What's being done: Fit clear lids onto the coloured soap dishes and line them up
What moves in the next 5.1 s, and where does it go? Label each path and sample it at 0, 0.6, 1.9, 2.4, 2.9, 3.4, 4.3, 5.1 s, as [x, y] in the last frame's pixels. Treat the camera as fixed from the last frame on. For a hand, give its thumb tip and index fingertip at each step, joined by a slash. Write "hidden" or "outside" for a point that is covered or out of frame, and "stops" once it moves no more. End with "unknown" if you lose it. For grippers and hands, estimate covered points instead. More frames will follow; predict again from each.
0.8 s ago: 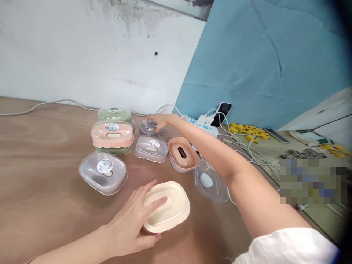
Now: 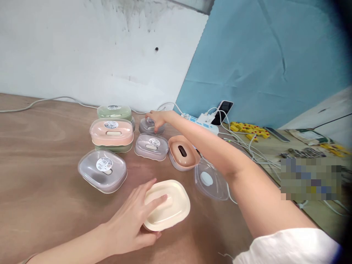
cream soap dish base: [166, 205] [164, 201] [151, 200] [155, 208] [160, 198] [163, 200] [161, 197] [155, 183]
cream soap dish base: hidden hidden [181, 236] [181, 236] [181, 236] [181, 236] [181, 236] [172, 216]
pink slotted soap dish tray: [183, 153] [183, 153] [166, 180] [162, 198] [164, 198] [163, 195] [159, 194] [153, 178]
left hand: [151, 230]/[169, 198] [154, 225]/[153, 177] [158, 217]/[136, 161] [157, 222]/[138, 164] [146, 198]/[144, 164] [149, 190]/[151, 171] [150, 188]/[147, 169] [140, 179]/[142, 166]
right hand: [156, 133]/[146, 119] [162, 130]/[161, 114] [201, 176]/[186, 164] [179, 193]/[175, 172] [181, 190]/[180, 175] [182, 189]/[179, 175] [178, 193]/[176, 176] [185, 229]/[176, 232]

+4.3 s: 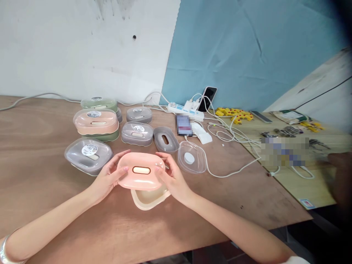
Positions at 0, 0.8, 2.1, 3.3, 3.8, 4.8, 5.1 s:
cream soap dish base: [141, 172] [136, 161] [138, 162] hidden hidden hidden hidden
cream soap dish base: [150, 194] [150, 184] [136, 215] stops
pink slotted soap dish tray: [141, 171] [137, 159] [138, 161] [147, 171] [146, 171] [144, 163] [142, 156]
clear lid with round sticker: [192, 157] [192, 157] [188, 156] [147, 168] [146, 168] [144, 161] [142, 153]
left hand: [130, 164]/[130, 151] [122, 158]/[125, 149] [130, 177]/[133, 162] [135, 184]/[134, 151] [132, 177]/[135, 152] [131, 171]/[130, 147] [128, 192]/[142, 189]
right hand: [155, 166]/[156, 155] [164, 196]/[156, 198] [193, 156]/[187, 151] [161, 157]/[157, 151] [160, 181]/[158, 151] [170, 171]/[160, 155] [171, 163]/[162, 159]

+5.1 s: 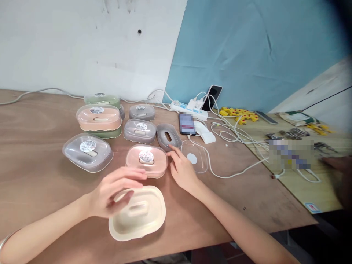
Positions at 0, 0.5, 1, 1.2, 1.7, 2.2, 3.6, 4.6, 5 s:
cream soap dish base: [137, 213] [137, 213] [136, 222] [138, 217] [137, 214] [138, 201] [139, 201] hidden hidden
grey slotted soap dish tray: [169, 137] [172, 136] [145, 197] [139, 205] [135, 215] [137, 203] [136, 203] [134, 199] [130, 198]
clear lid with round sticker: [195, 157] [195, 157] [195, 157] [195, 157] [195, 157] [194, 159] [149, 194] [137, 197] [131, 195]
left hand: [131, 190]/[145, 187] [139, 207]/[155, 188] [131, 166]/[145, 169] [129, 175]/[148, 172] [133, 201]/[151, 189] [134, 190]/[147, 177] [138, 180]/[147, 176] [130, 165]/[145, 168] [132, 178]/[145, 168]
right hand: [174, 162]/[164, 157] [182, 153]/[190, 150] [157, 175]/[164, 176] [152, 184]/[160, 182] [152, 196]/[159, 193] [175, 159]/[175, 149] [153, 176]/[148, 174] [153, 221]/[140, 189] [149, 216]/[136, 197]

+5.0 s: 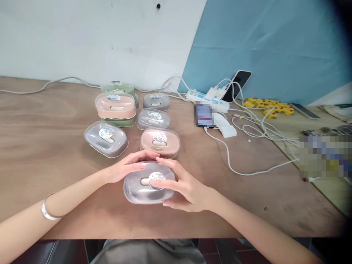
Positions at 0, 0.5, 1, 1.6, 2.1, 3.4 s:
grey slotted soap dish tray: [149, 183] [149, 184] [149, 184] [148, 185] [148, 185] [194, 130]
clear lid with round sticker: [150, 181] [150, 182] [150, 182] [148, 183] [148, 183] [196, 127]
left hand: [149, 166]/[161, 157] [150, 172]/[161, 160] [148, 175]/[161, 161] [148, 175]/[161, 164] [147, 175]/[161, 162] [150, 165]/[156, 162]
right hand: [164, 202]/[152, 183] [162, 208]/[151, 181] [162, 207]/[150, 185] [160, 212]/[148, 185] [161, 211]/[150, 184] [194, 137]/[206, 128]

